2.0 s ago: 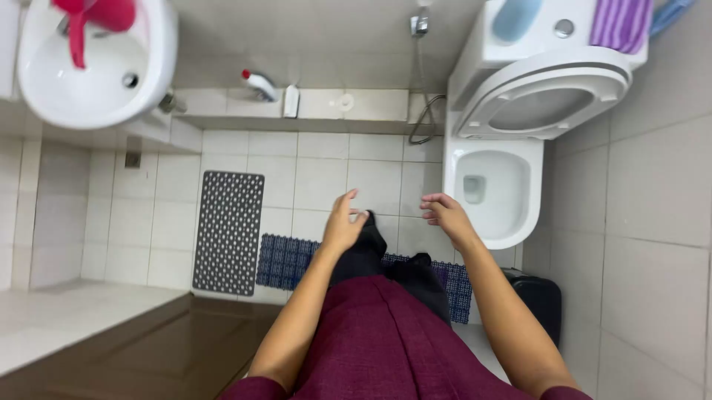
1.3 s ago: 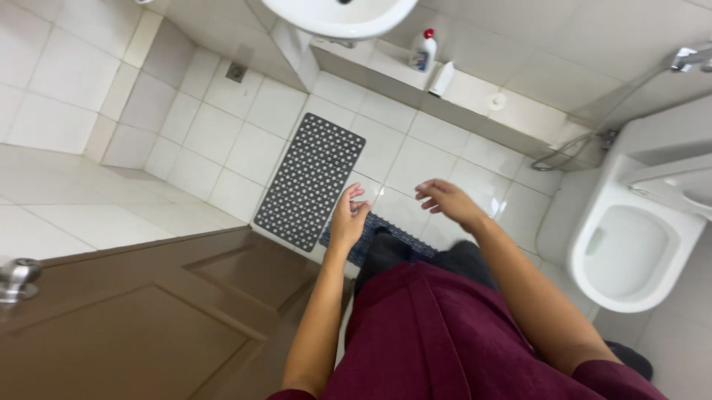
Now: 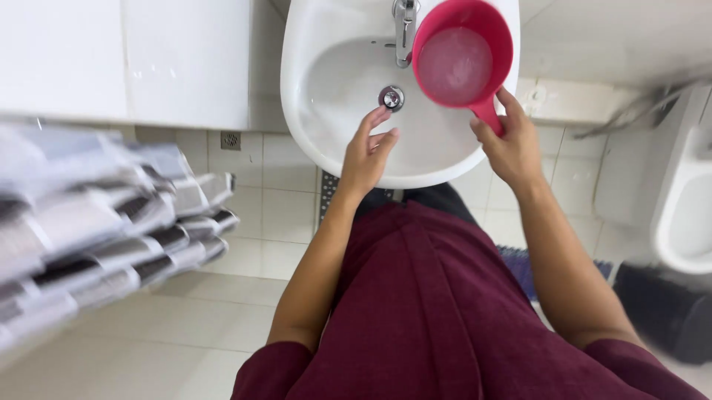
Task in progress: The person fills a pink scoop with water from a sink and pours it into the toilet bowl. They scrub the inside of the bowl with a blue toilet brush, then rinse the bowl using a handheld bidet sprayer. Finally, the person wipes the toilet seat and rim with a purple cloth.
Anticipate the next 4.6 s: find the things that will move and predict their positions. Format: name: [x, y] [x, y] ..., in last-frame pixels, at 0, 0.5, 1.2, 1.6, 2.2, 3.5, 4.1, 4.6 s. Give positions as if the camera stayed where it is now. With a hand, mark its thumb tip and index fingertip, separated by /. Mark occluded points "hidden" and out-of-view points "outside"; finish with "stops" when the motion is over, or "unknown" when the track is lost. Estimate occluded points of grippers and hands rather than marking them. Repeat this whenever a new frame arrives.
pink plastic scoop: [463, 58] [391, 102] [396, 72] [394, 72] [393, 69] [393, 70] [417, 83] [526, 140]
left hand: [394, 132]/[383, 108] [366, 123]/[356, 93] [369, 105]/[359, 75] [366, 103]/[360, 71] [364, 102]/[360, 70] [364, 97]/[360, 66] [385, 104]/[375, 72] [497, 178]/[491, 182]
right hand: [476, 119]/[501, 86] [407, 144]/[423, 124] [388, 105]/[387, 103] [382, 107]/[383, 107] [390, 104]/[394, 101] [423, 93]/[444, 60] [419, 138]/[424, 150] [506, 204]/[507, 195]

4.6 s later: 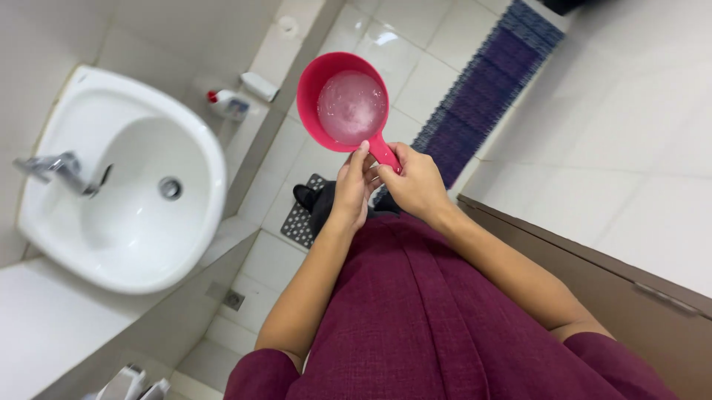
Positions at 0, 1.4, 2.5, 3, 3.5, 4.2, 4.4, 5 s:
pink plastic scoop: [345, 104] outside outside outside outside outside outside outside
left hand: [363, 147]/[372, 144] outside outside outside outside outside outside outside
right hand: [383, 164]/[383, 149] outside outside outside outside outside outside outside

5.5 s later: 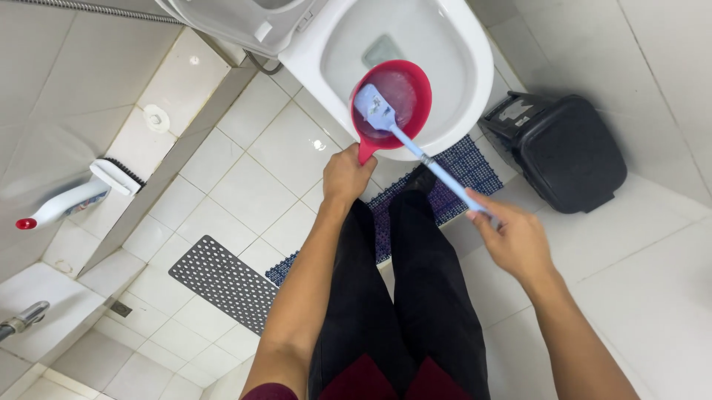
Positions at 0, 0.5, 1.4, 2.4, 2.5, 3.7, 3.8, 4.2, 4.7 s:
pink plastic scoop: [390, 107] [392, 107] [393, 116] [360, 122] [362, 124] [364, 123] [365, 122] [364, 125] [357, 123]
light blue toilet brush: [421, 156] [423, 158] [436, 161] [472, 139] [446, 120] [473, 110] [525, 64] [466, 121] [436, 96]
left hand: [374, 159]/[366, 156] [374, 159]/[367, 157] [373, 166]/[367, 162] [355, 173]/[351, 171] [355, 173]/[351, 170] [356, 172]/[353, 168] [357, 172]/[354, 170] [355, 174]/[351, 174] [351, 172]/[347, 174]
right hand: [464, 218]/[462, 191] [469, 215]/[468, 191] [488, 215]/[485, 194] [503, 189]/[499, 162] [475, 162]/[471, 143] [494, 141]/[487, 125] [537, 114]/[528, 105] [496, 149]/[487, 131] [437, 134]/[440, 119]

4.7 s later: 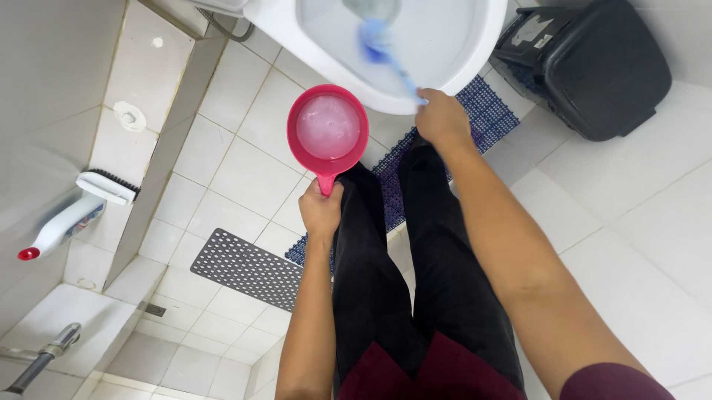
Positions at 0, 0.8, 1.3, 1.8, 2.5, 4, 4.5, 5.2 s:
pink plastic scoop: [328, 132] [328, 130] [328, 131] [338, 128] [333, 123] [359, 116] [357, 113] [367, 97]
light blue toilet brush: [403, 76] [376, 66] [363, 70] [365, 42] [350, 27] [454, 13] [470, 54] [442, 126]
left hand: [338, 185]/[335, 186] [337, 184]/[334, 185] [338, 183]/[336, 183] [348, 181]/[345, 180] [345, 173]/[344, 177] [364, 168]/[359, 167] [359, 166]/[356, 164] [364, 153]/[360, 149]
right hand: [415, 116]/[414, 97] [394, 103]/[392, 89] [384, 103]/[380, 86] [380, 73]/[375, 56] [358, 58]/[358, 41] [464, 56]/[463, 33] [507, 75]/[485, 55] [500, 161]/[489, 140]

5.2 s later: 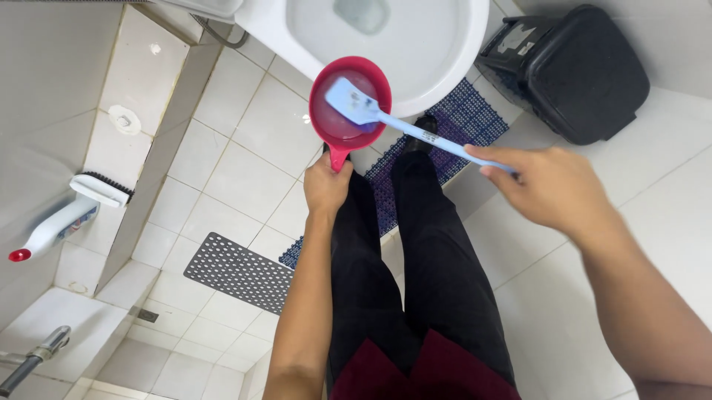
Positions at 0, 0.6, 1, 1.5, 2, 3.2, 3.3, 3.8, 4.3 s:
light blue toilet brush: [423, 134] [410, 130] [406, 142] [473, 123] [487, 26] [442, 11] [438, 9] [452, 19] [451, 48]
right hand: [481, 168]/[470, 147] [459, 177]/[446, 156] [461, 180]/[451, 160] [534, 183]/[529, 168] [517, 75]/[506, 31] [465, 19]/[464, 2] [467, 21]/outside [473, 48]/[477, 20] [491, 64]/[481, 48]

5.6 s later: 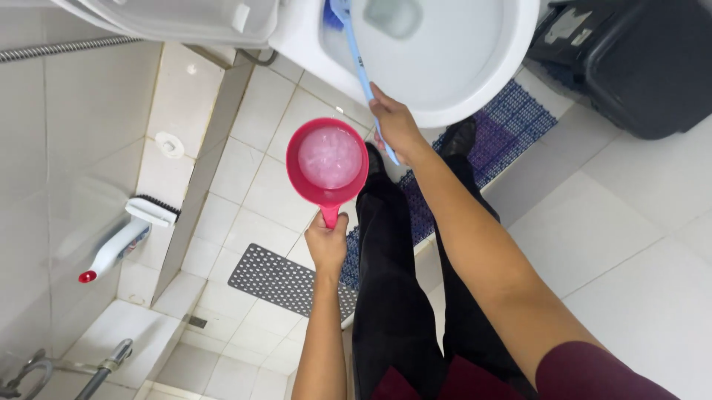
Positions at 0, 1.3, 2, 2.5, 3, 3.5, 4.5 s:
pink plastic scoop: [327, 164] [318, 169] [314, 173] [311, 167] [314, 169] [315, 173] [328, 174]
light blue toilet brush: [363, 73] [440, 34] [377, 60] [369, 67] [338, 46] [380, 36] [458, 23]
left hand: [344, 212]/[342, 214] [333, 220]/[332, 220] [335, 220]/[335, 225] [331, 216]/[331, 224] [336, 216]/[335, 221] [335, 220]/[335, 227] [343, 222]/[342, 223]
right hand: [372, 100]/[369, 84] [474, 63]/[453, 32] [377, 68]/[376, 54] [376, 82]/[370, 77] [336, 68]/[326, 71] [380, 57]/[369, 59] [486, 47]/[471, 19]

